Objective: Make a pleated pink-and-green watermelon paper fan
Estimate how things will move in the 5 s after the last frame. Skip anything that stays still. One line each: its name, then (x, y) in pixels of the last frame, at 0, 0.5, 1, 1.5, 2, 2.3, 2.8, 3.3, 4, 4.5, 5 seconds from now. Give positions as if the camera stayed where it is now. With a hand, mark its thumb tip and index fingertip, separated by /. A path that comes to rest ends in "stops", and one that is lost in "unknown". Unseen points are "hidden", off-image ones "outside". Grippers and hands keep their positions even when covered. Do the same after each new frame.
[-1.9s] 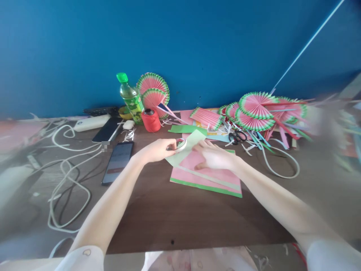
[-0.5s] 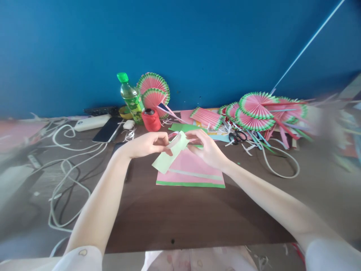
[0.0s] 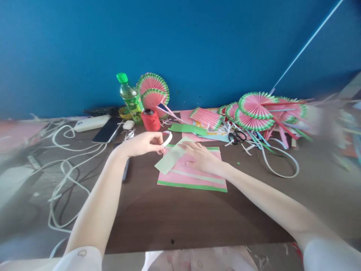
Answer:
white double-sided tape roll: (166, 139) (168, 150) (156, 136) (168, 140) (173, 145) (174, 146) (174, 144) (174, 143) (170, 144) (170, 143) (173, 142)
wide pale green paper piece: (173, 156) (167, 161) (165, 161) (162, 161) (161, 159) stops
left hand: (165, 148)/(159, 149) (169, 159)/(163, 159) (156, 144)/(151, 145) (165, 145)/(162, 147) (167, 155)/(161, 153) (167, 156)/(161, 154) (166, 154)/(161, 153) (169, 155)/(164, 154) (172, 146)/(175, 150) (172, 143)/(176, 148) (176, 143)/(175, 149)
right hand: (185, 162)/(178, 149) (182, 164)/(174, 154) (184, 164)/(173, 158) (181, 165)/(170, 157) (179, 169)/(171, 156) (179, 169)/(168, 163) (191, 144)/(183, 140) (188, 145)/(180, 138) (189, 141)/(195, 144) stops

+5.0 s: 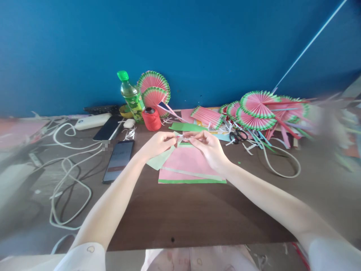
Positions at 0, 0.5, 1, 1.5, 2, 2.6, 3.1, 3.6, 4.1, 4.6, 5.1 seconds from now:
white double-sided tape roll: (173, 141) (174, 140) (162, 139) (159, 141) stops
short white tape piece: (184, 138) (184, 140) (184, 142) (185, 143) (188, 159) (194, 159) (207, 170) (208, 172) (208, 172) (207, 172) hidden
left hand: (176, 141)/(176, 148) (177, 142)/(176, 147) (166, 145)/(159, 149) (181, 143)/(179, 146) (182, 159)/(180, 162) (188, 158)/(188, 161) (202, 170)/(200, 172) (203, 172)/(201, 175) (202, 172)/(201, 174) (204, 172)/(199, 175) (202, 171)/(195, 174)
right hand: (191, 139)/(197, 143) (189, 142)/(196, 146) (188, 144)/(189, 144) (191, 139)/(189, 142) (207, 176)/(211, 165) (201, 168)/(204, 162) (209, 157)/(217, 158) (212, 159)/(219, 162) (209, 172)/(220, 163) (207, 175)/(217, 164) (209, 175)/(218, 165)

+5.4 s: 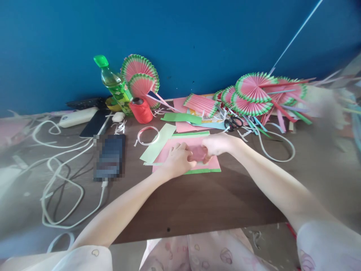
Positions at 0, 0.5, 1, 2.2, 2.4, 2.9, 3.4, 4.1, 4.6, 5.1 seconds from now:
narrow pale green paper strip: (180, 163) (190, 162) (186, 154) (181, 142) (182, 142) (182, 143) (183, 142) (181, 141) stops
short white tape piece: hidden hidden (196, 151) hidden hidden hidden (190, 140) hidden hidden hidden
left hand: (194, 163)/(188, 166) (188, 162)/(187, 157) (190, 154)/(189, 155) (185, 147)/(186, 148) (185, 145)/(186, 150) (186, 145)/(186, 150) (183, 144)/(185, 149) (184, 144)/(187, 144) (183, 146)/(186, 147) (184, 145)/(188, 147)
right hand: (202, 165)/(211, 155) (204, 166)/(212, 154) (203, 152)/(201, 146) (190, 142)/(191, 146) (190, 140)/(192, 145) (189, 143)/(192, 147) (192, 134)/(196, 144) (189, 141)/(185, 140) (189, 143)/(184, 144) (189, 143)/(183, 144)

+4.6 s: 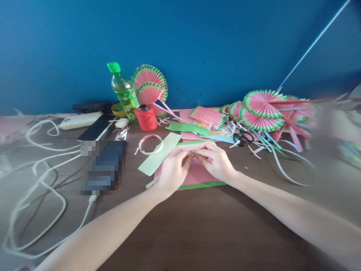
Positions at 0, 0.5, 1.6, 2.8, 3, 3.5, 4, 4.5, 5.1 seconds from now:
narrow pale green paper strip: (191, 152) (191, 152) (191, 154) (189, 150) (189, 149) (190, 145) (191, 143) (192, 145) (194, 143)
short white tape piece: hidden hidden hidden (208, 136) (220, 126) (229, 129) hidden hidden hidden
left hand: (190, 157)/(193, 159) (191, 157)/(195, 160) (193, 158)/(199, 156) (185, 154)/(189, 157) (185, 154)/(189, 157) (185, 154)/(190, 146) (186, 152)/(184, 140) (186, 153)/(190, 150) (189, 153)/(191, 159)
right hand: (196, 155)/(191, 155) (197, 155)/(190, 155) (197, 157)/(192, 157) (215, 134)/(209, 138) (228, 127)/(222, 127) (235, 128)/(227, 123) (199, 162)/(184, 150) (206, 151)/(192, 138) (208, 146)/(199, 130)

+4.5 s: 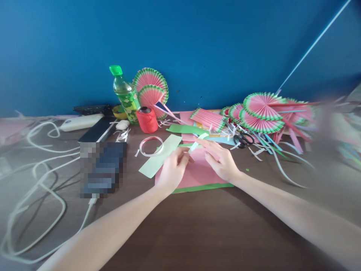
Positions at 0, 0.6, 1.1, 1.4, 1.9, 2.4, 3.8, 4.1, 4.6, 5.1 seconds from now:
narrow pale green paper strip: (193, 147) (196, 144) (199, 152) (199, 152) (196, 145) (193, 149) (197, 150) (194, 147) (190, 144) (198, 147)
white tape backing strip: hidden hidden hidden hidden hidden hidden (202, 150) (226, 127) (227, 136) hidden
left hand: (187, 155)/(191, 152) (190, 155)/(192, 160) (195, 160)/(196, 167) (194, 159)/(197, 165) (190, 154)/(194, 160) (192, 159)/(198, 162) (194, 159)/(200, 161) (191, 155)/(195, 160) (185, 152)/(189, 151) (194, 156)/(196, 152)
right hand: (207, 153)/(193, 139) (209, 148)/(200, 132) (204, 149)/(204, 141) (208, 144)/(206, 138) (207, 150)/(204, 145) (200, 158)/(195, 160) (206, 152)/(203, 154) (230, 129)/(228, 129) (231, 130)/(229, 126) (193, 159)/(187, 161)

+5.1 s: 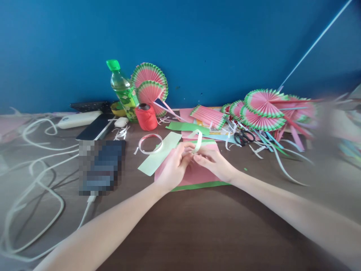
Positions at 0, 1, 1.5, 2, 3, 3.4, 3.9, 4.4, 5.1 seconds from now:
white double-sided tape roll: (151, 144) (151, 144) (151, 144) (151, 144) (151, 144) (151, 144) (138, 139) (138, 140) (141, 141)
narrow pale green paper strip: (198, 145) (208, 145) (209, 144) (207, 145) (207, 144) (209, 142) (207, 141) (207, 142) (206, 144)
left hand: (193, 154)/(196, 150) (190, 159)/(193, 149) (188, 156)/(194, 157) (193, 155)/(194, 160) (188, 157)/(192, 158) (183, 153)/(186, 156) (158, 137)/(160, 140) (168, 141)/(174, 142) (194, 153)/(196, 158)
right hand: (193, 156)/(186, 158) (198, 154)/(195, 155) (198, 153)/(196, 155) (198, 153)/(198, 158) (197, 154)/(193, 156) (201, 148)/(201, 151) (202, 145)/(202, 151) (199, 149)/(196, 152) (197, 151)/(195, 157)

